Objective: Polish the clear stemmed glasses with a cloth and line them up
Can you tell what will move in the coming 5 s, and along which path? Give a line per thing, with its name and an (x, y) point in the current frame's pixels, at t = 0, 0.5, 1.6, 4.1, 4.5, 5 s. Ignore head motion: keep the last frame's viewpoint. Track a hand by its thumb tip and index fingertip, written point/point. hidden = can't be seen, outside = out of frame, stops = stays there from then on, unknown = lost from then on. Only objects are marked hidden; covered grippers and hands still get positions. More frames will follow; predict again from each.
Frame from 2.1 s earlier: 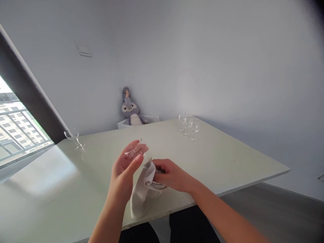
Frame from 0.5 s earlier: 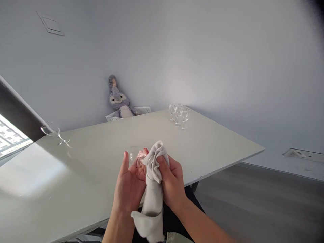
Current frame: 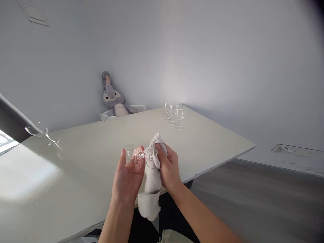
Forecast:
white polishing cloth: (152, 175) (194, 176) (217, 172) (192, 160) (149, 129) (151, 121)
clear stemmed glass: (136, 154) (188, 142) (190, 119) (184, 121) stops
clear stemmed glass: (43, 134) (43, 134) hidden (88, 129) (114, 133) (121, 136)
left hand: (127, 151)/(138, 147) (205, 149)/(182, 128) (195, 117)/(183, 113) (90, 136)/(90, 137) (116, 144)/(117, 149) (120, 146)/(122, 150)
right hand: (156, 145)/(156, 157) (207, 144)/(197, 143) (230, 149)/(223, 150) (189, 143)/(188, 145) (159, 117)/(154, 122) (153, 112)/(155, 121)

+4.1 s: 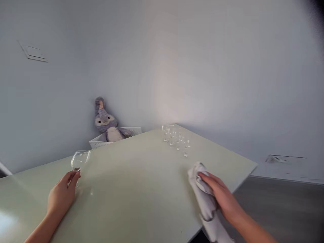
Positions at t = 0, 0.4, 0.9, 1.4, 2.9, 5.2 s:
white polishing cloth: (205, 196) (154, 162) (154, 151) (142, 175) (134, 182) hidden
clear stemmed glass: (78, 164) (114, 169) (122, 172) (132, 184) (128, 190) outside
left hand: (79, 173)/(80, 174) (114, 183)/(115, 189) (120, 186)/(121, 190) (122, 195)/(125, 188) (117, 201)/(119, 205) outside
right hand: (197, 172)/(196, 174) (163, 147)/(157, 153) (155, 141)/(158, 150) (142, 166)/(142, 179) (136, 192)/(140, 197) unknown

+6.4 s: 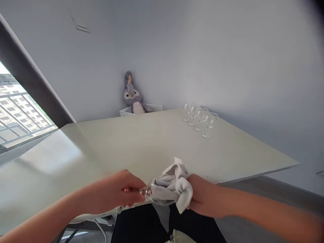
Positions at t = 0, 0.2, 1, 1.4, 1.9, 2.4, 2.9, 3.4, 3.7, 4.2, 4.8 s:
white polishing cloth: (173, 184) (176, 180) (158, 133) (165, 142) (150, 134) (169, 139) (168, 144) (166, 140) (169, 129) (156, 136) (156, 139)
clear stemmed glass: (157, 191) (160, 183) (158, 148) (153, 140) (153, 144) (166, 145) (161, 136) (151, 136) (158, 123) (148, 128) (147, 129)
left hand: (145, 197)/(131, 207) (147, 182)/(140, 191) (145, 156)/(149, 152) (146, 152)/(146, 148) (152, 159)/(153, 164) (160, 159)/(162, 160) (157, 153)/(157, 151) (158, 154)/(158, 160) (150, 133)/(149, 127) (145, 122)/(147, 115) (144, 126)/(145, 116)
right hand: (188, 204)/(193, 216) (195, 192)/(197, 195) (159, 133)/(164, 146) (173, 137)/(157, 136) (148, 143)/(149, 147) (173, 129)/(168, 137) (169, 142)/(158, 141) (157, 147)/(161, 152) (160, 135)/(162, 139) (153, 142)/(152, 140) (152, 141)/(151, 142)

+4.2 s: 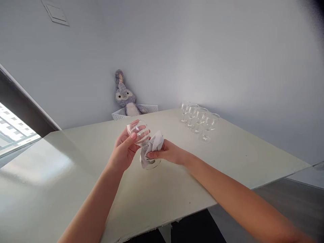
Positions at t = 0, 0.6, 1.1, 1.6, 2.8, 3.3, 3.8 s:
white polishing cloth: (152, 148) (152, 152) (153, 149) (156, 140) (149, 148) (153, 155) (154, 153)
clear stemmed glass: (142, 138) (140, 140) (143, 140) (135, 136) (132, 137) (138, 139) (144, 139)
left hand: (137, 132)/(139, 122) (135, 137)/(137, 123) (141, 138)/(140, 125) (135, 135)/(130, 121) (143, 143)/(125, 126) (147, 144)/(132, 127) (154, 149)/(140, 128)
right hand: (148, 155)/(147, 153) (147, 155)/(146, 155) (149, 158)/(150, 156) (154, 150)/(155, 151) (151, 148)/(146, 139) (152, 147)/(153, 150) (151, 151)/(151, 151)

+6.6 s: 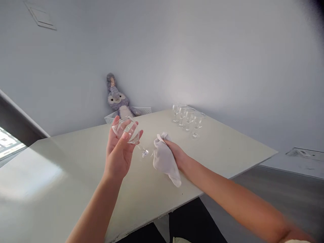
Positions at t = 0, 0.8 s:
white polishing cloth: (165, 159) (267, 204)
clear stemmed glass: (132, 136) (212, 131)
left hand: (126, 132)/(121, 117) (220, 130)/(205, 122)
right hand: (158, 138)/(161, 148) (255, 174)/(249, 180)

